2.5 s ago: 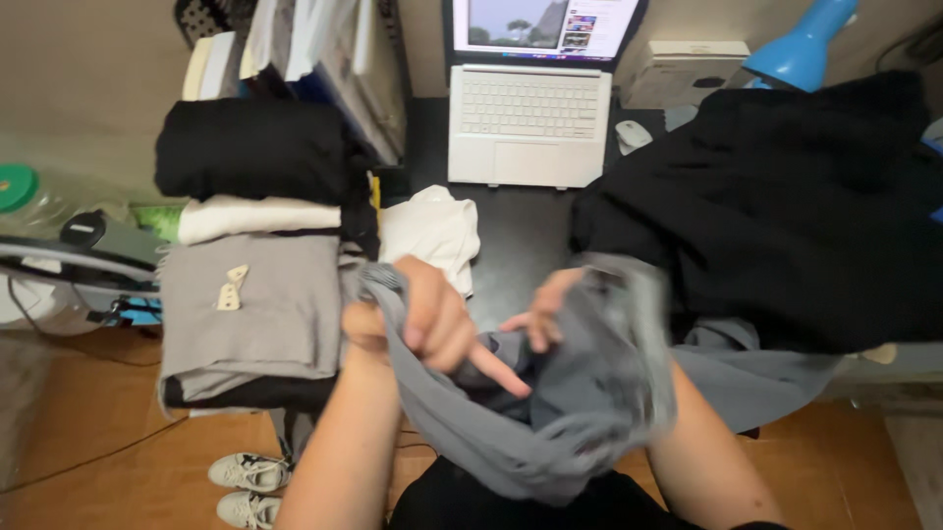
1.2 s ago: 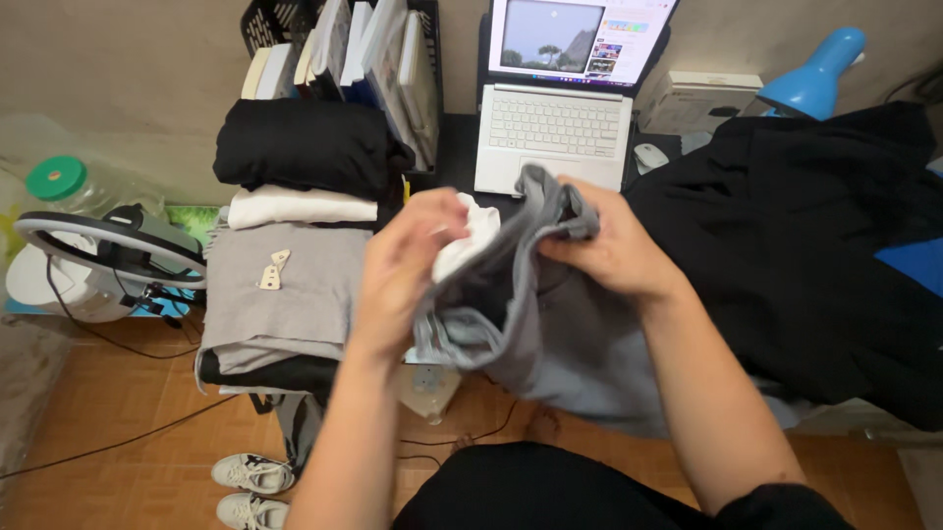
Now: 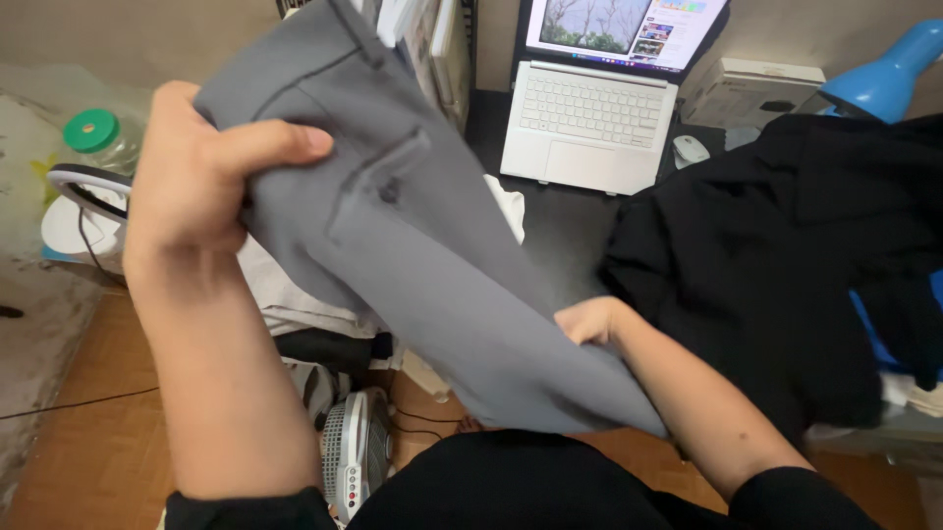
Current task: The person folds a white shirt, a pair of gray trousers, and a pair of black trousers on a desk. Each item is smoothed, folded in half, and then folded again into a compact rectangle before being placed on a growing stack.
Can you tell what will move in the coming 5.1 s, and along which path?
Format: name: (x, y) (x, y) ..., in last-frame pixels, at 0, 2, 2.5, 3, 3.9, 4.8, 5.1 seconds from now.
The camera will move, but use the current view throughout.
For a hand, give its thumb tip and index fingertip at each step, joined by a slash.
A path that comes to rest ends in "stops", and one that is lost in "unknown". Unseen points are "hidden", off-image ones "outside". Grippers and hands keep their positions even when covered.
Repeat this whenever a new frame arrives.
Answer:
gray trousers: (427, 265) (417, 190) (483, 228) (541, 226) (593, 202) (644, 155) (672, 168)
black trousers: (766, 287) (824, 290) (782, 254) outside stops
left hand: (305, 144)/(312, 114) (333, 62)/(318, 42) (463, 163)/(466, 129) (538, 168)/(553, 114) (527, 222)/(533, 189) (530, 124)/(526, 113) (568, 210)/(577, 184)
right hand: (563, 356)/(537, 351) (889, 347)/(913, 332) (795, 230)/(839, 205) (623, 245)/(633, 126) (670, 112)/(674, 78) (883, 40)/outside (815, 48)/(837, 13)

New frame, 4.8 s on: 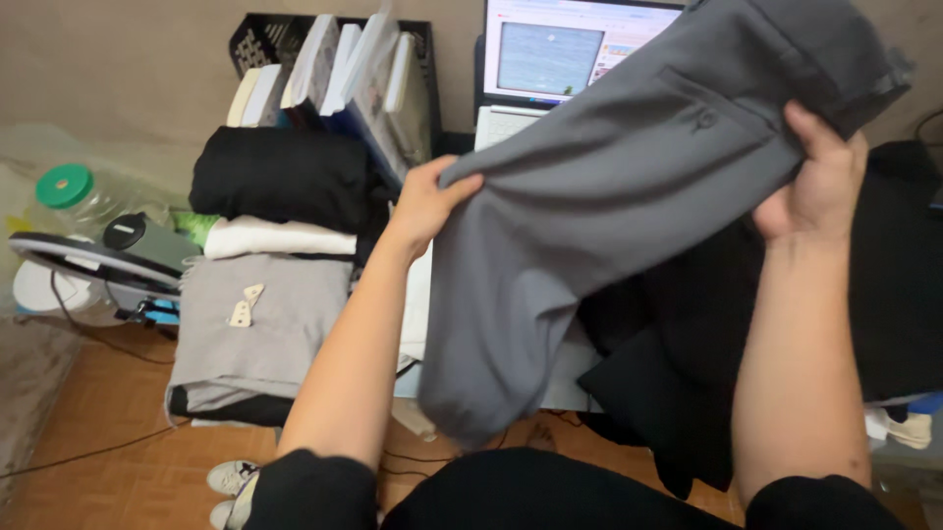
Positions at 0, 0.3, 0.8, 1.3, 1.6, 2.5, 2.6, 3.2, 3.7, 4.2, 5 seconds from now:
gray trousers: (589, 213) (623, 220) (601, 257) (581, 290) (544, 345) (537, 341) (540, 349) (531, 349) (541, 340) (551, 303) (557, 299)
left hand: (479, 185)/(477, 173) (528, 261)/(534, 237) (579, 400)/(585, 357) (590, 375)/(582, 341) (484, 311)/(495, 307) (499, 294)/(491, 292) (510, 309)/(492, 301) (502, 315)/(478, 305) (518, 267)/(518, 277) (508, 225)/(507, 207) (509, 223)/(510, 208)
right hand: (795, 107)/(802, 68) (742, 107)/(759, 75) (704, 152)/(695, 138) (667, 239)/(648, 211) (587, 387)/(564, 370) (572, 416)/(535, 400) (577, 432)/(540, 417) (576, 312)/(600, 287) (603, 314)/(606, 292) (617, 248)/(627, 238) (637, 217)/(625, 204)

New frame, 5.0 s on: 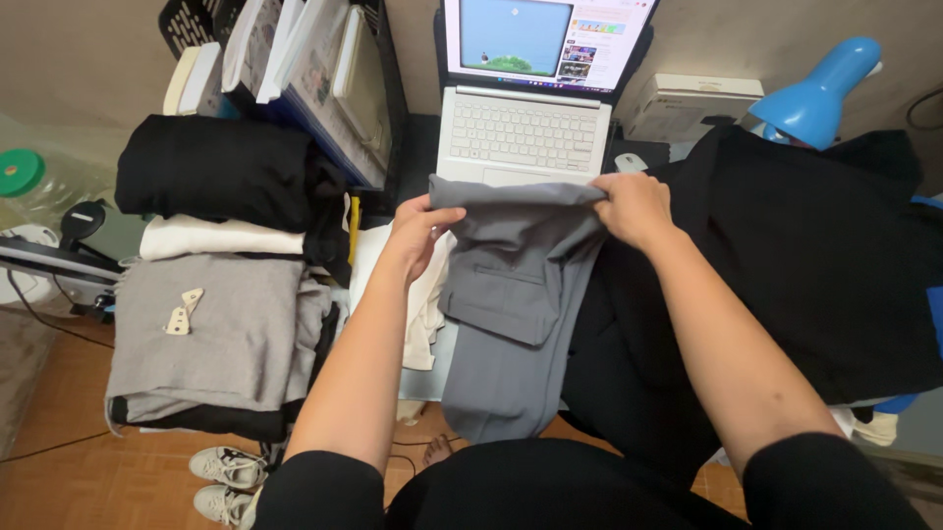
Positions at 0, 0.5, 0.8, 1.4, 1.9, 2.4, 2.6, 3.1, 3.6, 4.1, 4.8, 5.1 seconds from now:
gray trousers: (513, 294) (506, 308) (512, 303) (529, 290) (536, 290) (540, 293) (544, 296) (537, 303) (510, 334) (512, 343) (523, 337) (515, 336)
left hand: (460, 215)/(462, 198) (451, 241)/(446, 217) (497, 210)/(492, 187) (514, 283)/(475, 230) (504, 286)/(505, 285) (506, 307)/(521, 300) (522, 310)/(503, 294) (539, 345)/(541, 295) (445, 288)/(465, 290) (473, 309)/(463, 311) (474, 272)/(471, 280) (462, 270)/(466, 274)
right hand: (597, 205)/(585, 190) (575, 274)/(586, 261) (544, 246)/(549, 205) (539, 205)/(549, 187) (553, 202)/(557, 185) (546, 207)/(552, 192) (549, 212)/(555, 200) (537, 230)/(546, 223) (515, 375)/(497, 328) (555, 325)/(586, 306) (599, 296)/(596, 313) (570, 293)/(602, 254)

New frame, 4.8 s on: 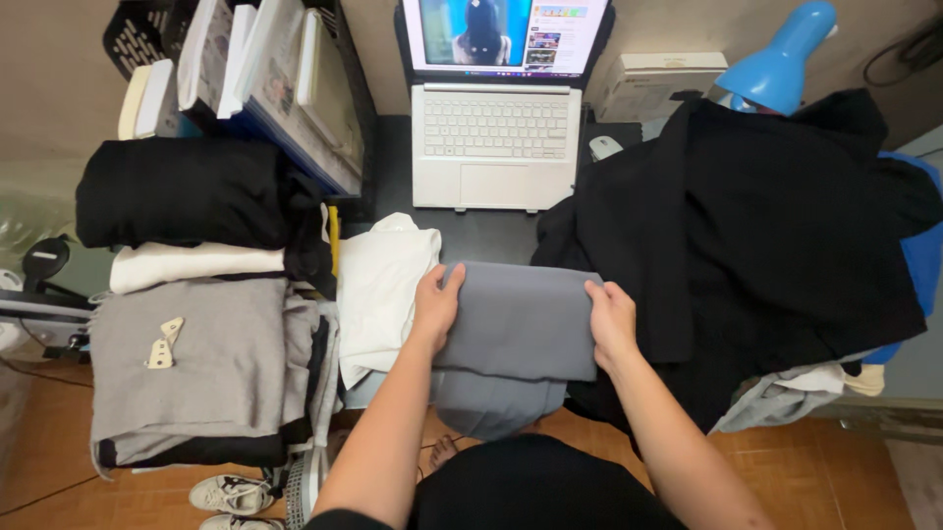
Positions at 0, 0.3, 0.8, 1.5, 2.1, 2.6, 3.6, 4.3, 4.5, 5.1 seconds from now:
gray trousers: (516, 331) (508, 330) (498, 327) (481, 296) (504, 312) (496, 319) (497, 340) (413, 301) (379, 276) (381, 279)
left hand: (460, 270)/(458, 278) (448, 270)/(453, 274) (445, 257)/(448, 267) (430, 272)/(436, 236) (430, 309)/(457, 277) (440, 332)/(441, 317) (458, 359)/(462, 347) (366, 302)/(344, 262) (346, 274)/(298, 225) (390, 323)/(356, 283)
right hand: (588, 283)/(586, 300) (558, 282)/(587, 241) (526, 307)/(521, 275) (535, 251)/(521, 241) (556, 331)/(539, 301) (519, 366)/(525, 351) (524, 328)/(495, 304) (458, 310)/(446, 280) (404, 292)/(407, 271) (389, 280)/(434, 235)

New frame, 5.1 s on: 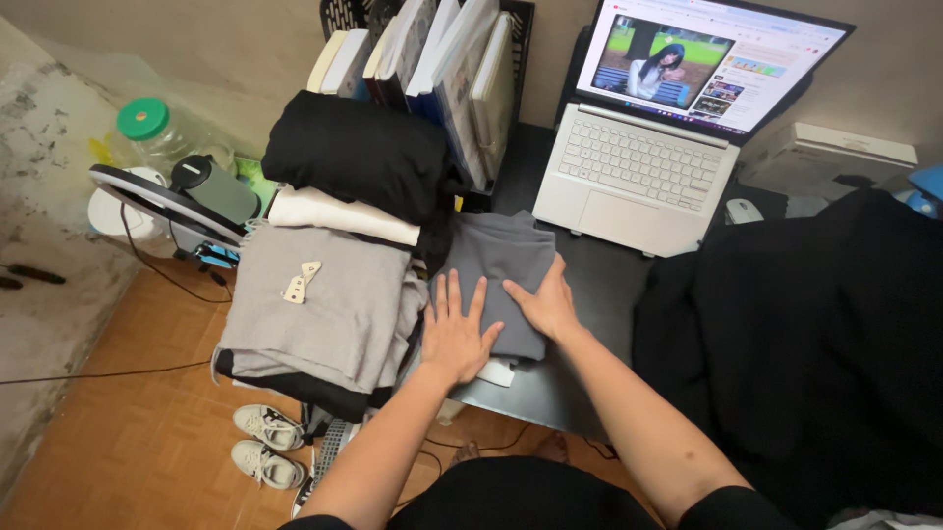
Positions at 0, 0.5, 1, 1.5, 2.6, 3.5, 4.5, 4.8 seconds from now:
black trousers: (818, 346) (818, 346) (818, 346) (818, 346) outside (860, 346) (788, 291) (837, 326)
left hand: (500, 325)/(479, 277) (506, 324)/(458, 272) (500, 327)/(461, 272) (496, 333)/(465, 274) (742, 327)/(729, 315) (641, 243)/(622, 242) (539, 270)/(529, 278) (780, 314)/(763, 243)
right hand: (507, 284)/(559, 253) (473, 280)/(474, 242) (478, 287)/(483, 247) (486, 319)/(486, 281) (778, 339)/(785, 340) outside outside outside

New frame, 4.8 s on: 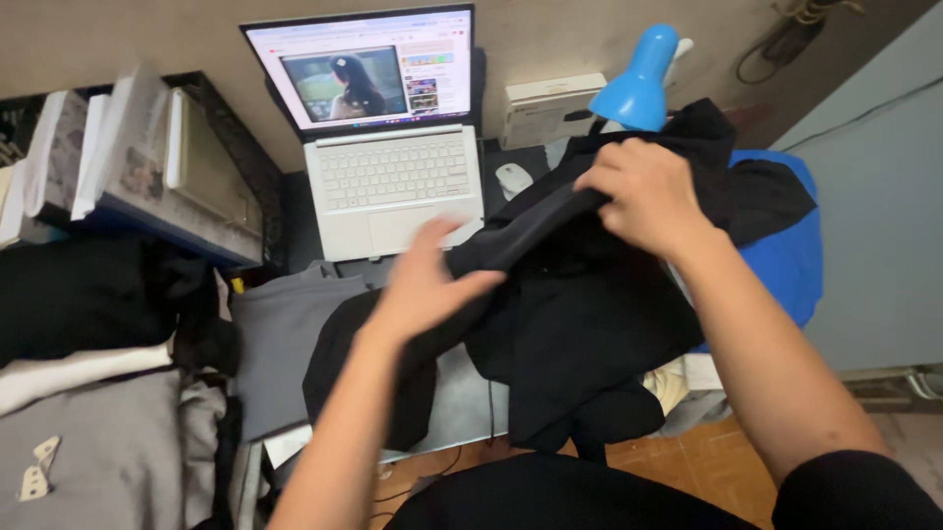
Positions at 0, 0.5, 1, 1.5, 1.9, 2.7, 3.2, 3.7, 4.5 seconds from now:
black trousers: (530, 272) (575, 284) (570, 280) (509, 324) (500, 349) (542, 418) (330, 477) (371, 387) (474, 367)
left hand: (489, 282)/(455, 224) (572, 218)/(567, 202) (528, 192)/(526, 182) (573, 303)/(556, 271) (481, 288)/(468, 274) outside/(392, 467) (221, 523)/(307, 410) (336, 469)/(360, 412) (373, 406)/(387, 393)
right hand: (609, 204)/(585, 188) (679, 284)/(741, 242) (684, 320)/(707, 332) (602, 248)/(614, 233) (565, 265)/(568, 236) (604, 361)/(592, 271) (485, 330)/(428, 284) (419, 276)/(417, 226) (572, 213)/(584, 178)

